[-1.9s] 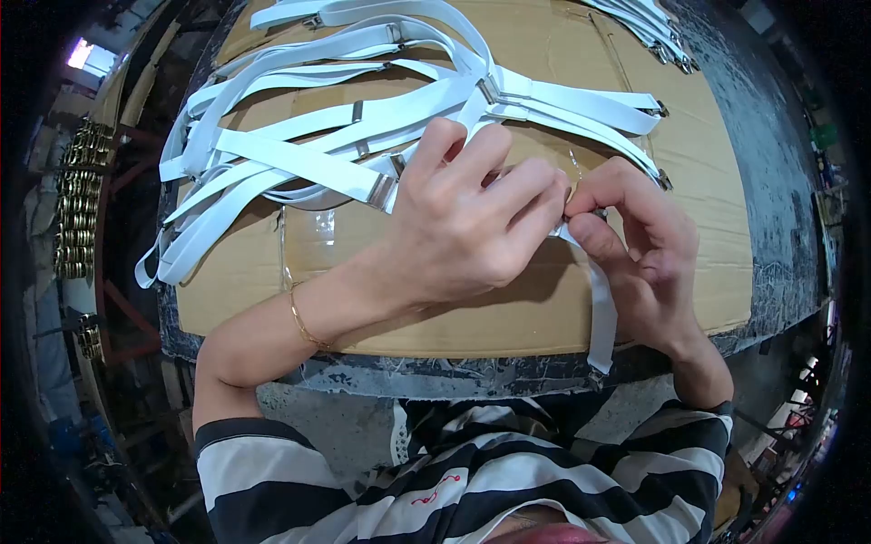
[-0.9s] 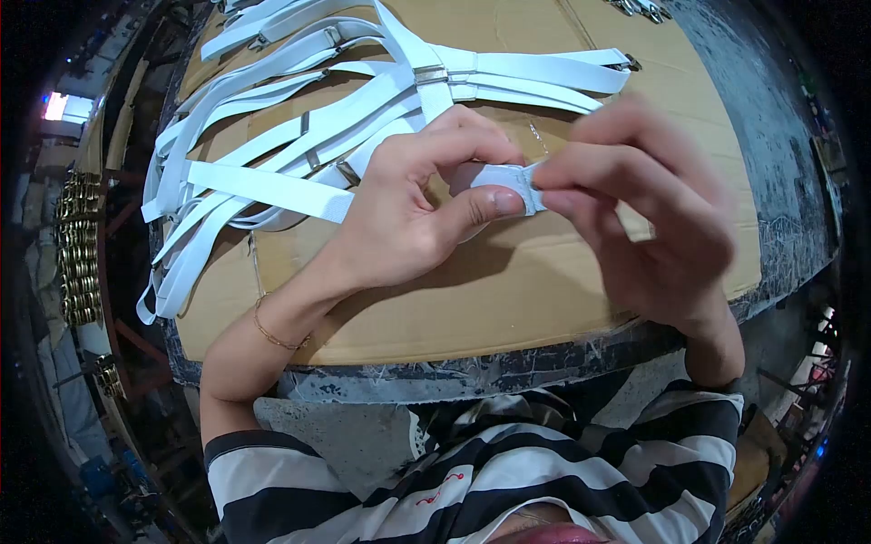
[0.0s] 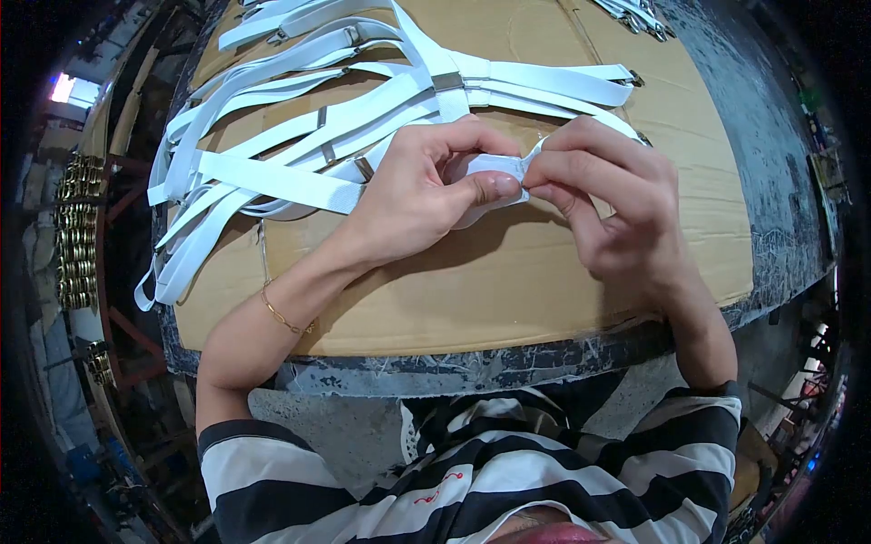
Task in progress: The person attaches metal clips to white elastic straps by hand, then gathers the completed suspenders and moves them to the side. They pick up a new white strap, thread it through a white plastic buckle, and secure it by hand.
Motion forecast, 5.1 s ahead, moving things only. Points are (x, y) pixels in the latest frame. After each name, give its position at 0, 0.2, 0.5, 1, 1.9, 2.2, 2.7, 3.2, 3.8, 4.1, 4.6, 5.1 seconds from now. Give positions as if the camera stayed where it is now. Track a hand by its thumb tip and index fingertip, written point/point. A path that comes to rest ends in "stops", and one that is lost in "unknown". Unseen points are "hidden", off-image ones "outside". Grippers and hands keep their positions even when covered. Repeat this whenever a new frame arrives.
white Y-back suspenders with metal clips: (487, 177) (488, 172) (481, 166) (488, 185) (489, 168) (496, 169) (493, 172) (489, 169) (528, 184) (519, 190) (506, 162) (504, 167)
small brown triangular tool: hidden hidden hidden hidden (535, 152) (541, 162) (541, 156) (555, 140) (570, 123) (577, 115) (633, 119) (534, 166)
left hand: (518, 187)/(518, 171) (514, 185)/(512, 168) (506, 168)/(510, 163) (515, 196)/(514, 184) (516, 177)/(518, 164) (521, 183)/(521, 167) (517, 178)/(513, 167) (517, 182)/(510, 177) (510, 188)/(528, 169) (508, 201)/(520, 183) (496, 166)/(505, 151) (486, 181)/(492, 160)
right hand: (559, 183)/(544, 171) (554, 196)/(547, 186) (544, 173)/(543, 158) (537, 182)/(538, 174) (556, 164)/(548, 137) (561, 173)/(549, 143) (556, 161)/(549, 153) (549, 179)/(548, 166) (595, 124)/(592, 114) (589, 133)/(584, 127) (631, 117)/(631, 91) (538, 179)/(533, 162)

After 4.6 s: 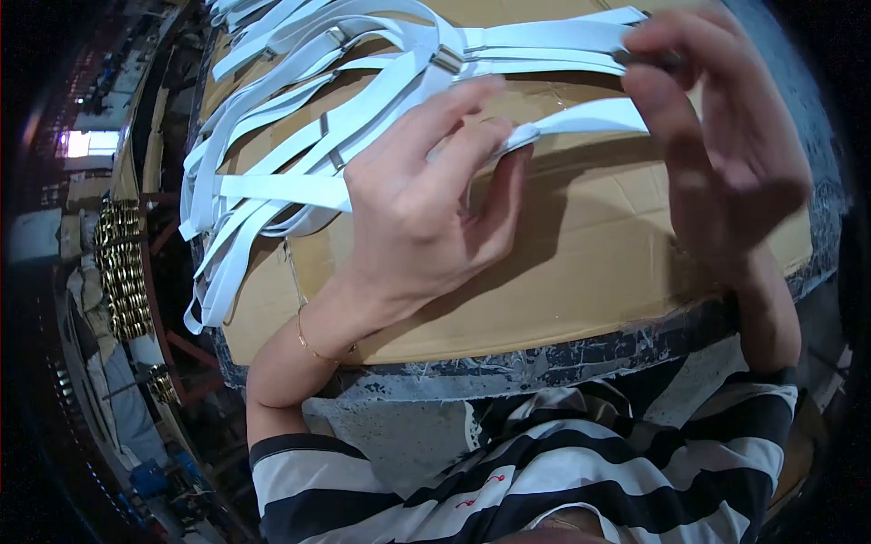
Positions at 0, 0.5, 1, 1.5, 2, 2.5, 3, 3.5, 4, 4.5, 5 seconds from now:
white Y-back suspenders with metal clips: (514, 139) (514, 145) (511, 147) (520, 151) (519, 150) (523, 147) (522, 151) (512, 156) stops
small brown triangular tool: (651, 60) (545, 138) (560, 109) (546, 138) (588, 59) (548, 132) (579, 77) (600, 35) (574, 145) (556, 147) (568, 128)
left hand: (505, 145)/(509, 126) (498, 164)/(497, 140) (490, 162)/(497, 146) (497, 166)/(495, 156) (489, 165)/(503, 146) (493, 162)/(495, 149) (485, 164)/(502, 143) (510, 156)/(510, 139) (516, 163)/(506, 156) (507, 166)/(501, 156) (514, 166)/(499, 158)
right hand: (648, 58)/(638, 23) (554, 153)/(541, 134) (556, 128)/(550, 113) (563, 145)/(551, 129) (590, 67)/(578, 84) (569, 142)/(555, 130) (556, 120)/(554, 126) (586, 44)/(570, 16) (583, 161)/(562, 134) (571, 158)/(559, 139) (573, 133)/(569, 119)

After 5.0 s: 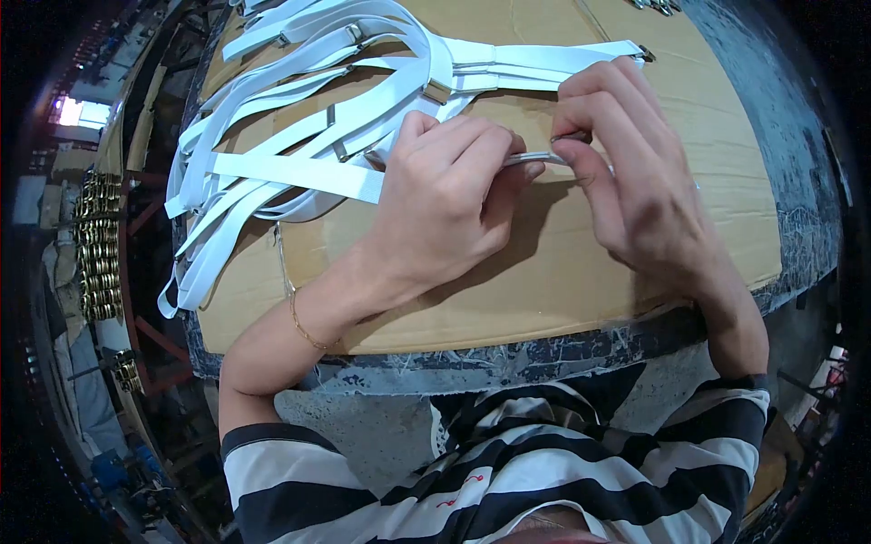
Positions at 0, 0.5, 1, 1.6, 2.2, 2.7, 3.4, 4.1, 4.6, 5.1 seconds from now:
white Y-back suspenders with metal clips: (520, 159) (493, 154) (632, 119) (593, 137) (567, 125) (588, 145) (574, 150) (563, 143) (566, 149) (564, 160)
small brown triangular tool: (574, 137) (573, 131) hidden hidden (579, 103) (615, 78) hidden hidden hidden (612, 220)
left hand: (519, 168)/(508, 159) (506, 158)/(508, 130) (505, 134)/(527, 112) (557, 195)/(545, 146) (521, 160)/(518, 160) (548, 203)/(562, 159) (550, 209)/(557, 164) (503, 144)/(516, 108) (512, 193)/(510, 163) (548, 218)/(507, 183)
right hand: (577, 143)/(577, 130) (581, 137)/(576, 126) (652, 61)/(641, 52) (605, 80)/(585, 99) (600, 104)/(581, 136) (599, 81)/(594, 71) (579, 101)/(576, 98) (583, 131)/(592, 152) (586, 108)/(582, 94) (623, 223)/(612, 196)

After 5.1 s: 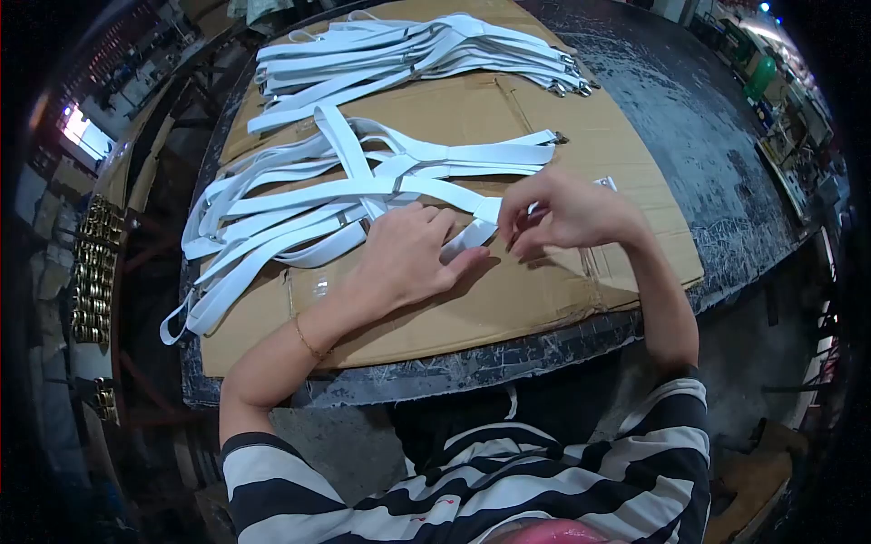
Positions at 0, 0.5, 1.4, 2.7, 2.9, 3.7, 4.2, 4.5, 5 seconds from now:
white Y-back suspenders with metal clips: (483, 218) (490, 219) outside (702, 444) (705, 428) (682, 411) (678, 404) (671, 425) (810, 364)
small brown triangular tool: (523, 254) (496, 257) stops
left hand: (475, 255)/(448, 236) (472, 245)/(458, 241) (473, 338)/(451, 348) unknown
right hand: (521, 249)/(511, 233) (507, 212)/(506, 188) unknown

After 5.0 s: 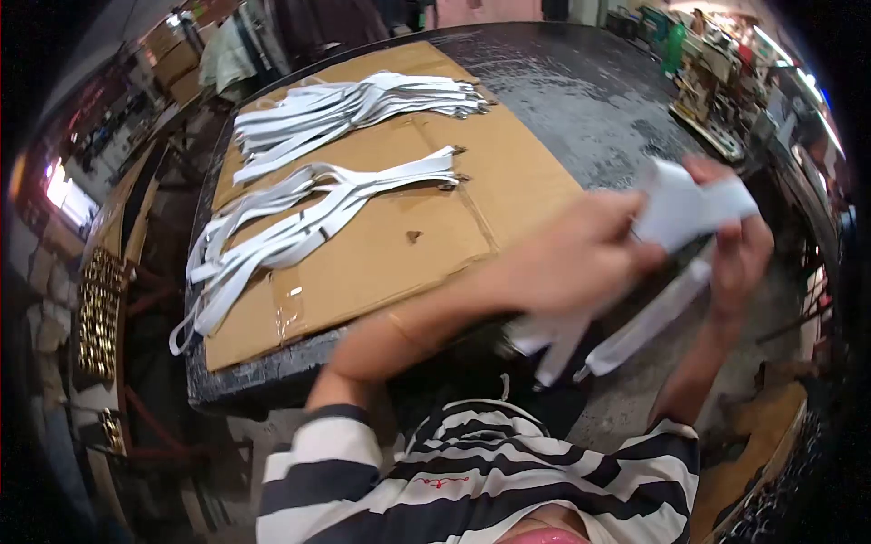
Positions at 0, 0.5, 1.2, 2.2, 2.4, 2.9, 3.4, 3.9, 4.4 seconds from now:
white Y-back suspenders with metal clips: (674, 211) (280, 165) (290, 199) (290, 199) (290, 199) (268, 200) (259, 165) (313, 70) (776, 172)
left hand: (648, 248)/(645, 226) (246, 178)/(242, 182) unknown
right hand: (724, 221)/(700, 177) (433, 161)/(430, 168) (736, 450)/(785, 380) (686, 356)/(696, 278) (689, 317)/(690, 250) (616, 307)/(625, 296) (505, 354)/(504, 347) (507, 392)/(503, 382) outside

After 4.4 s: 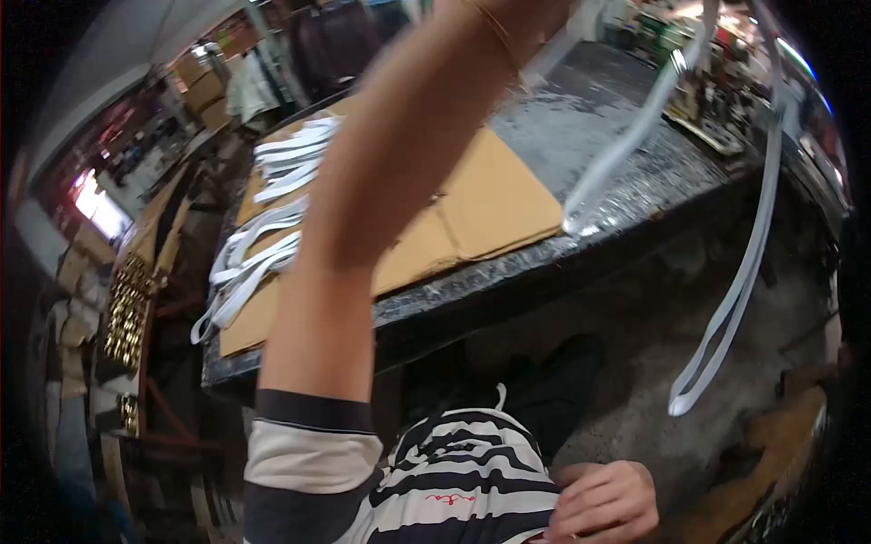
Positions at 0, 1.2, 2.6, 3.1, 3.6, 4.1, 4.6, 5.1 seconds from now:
white Y-back suspenders with metal clips: (708, 122) (601, 355) (539, 411) (539, 369) (534, 403) (544, 394) (532, 424) (530, 407)
left hand: (767, 51)/(752, 31) (583, 370)/(566, 381) (493, 371)/(475, 379) (526, 357)/(512, 361) (503, 402)/(504, 399) (538, 365)/(520, 378) (529, 375)/(500, 376) (525, 384)/(499, 382)
right hand: outside (633, 329)/(625, 321) (718, 349)/(718, 348) (699, 302)/(691, 297) (687, 329)/(679, 322) (703, 338)/(697, 333) (692, 362)/(691, 362) (681, 323)/(677, 322)

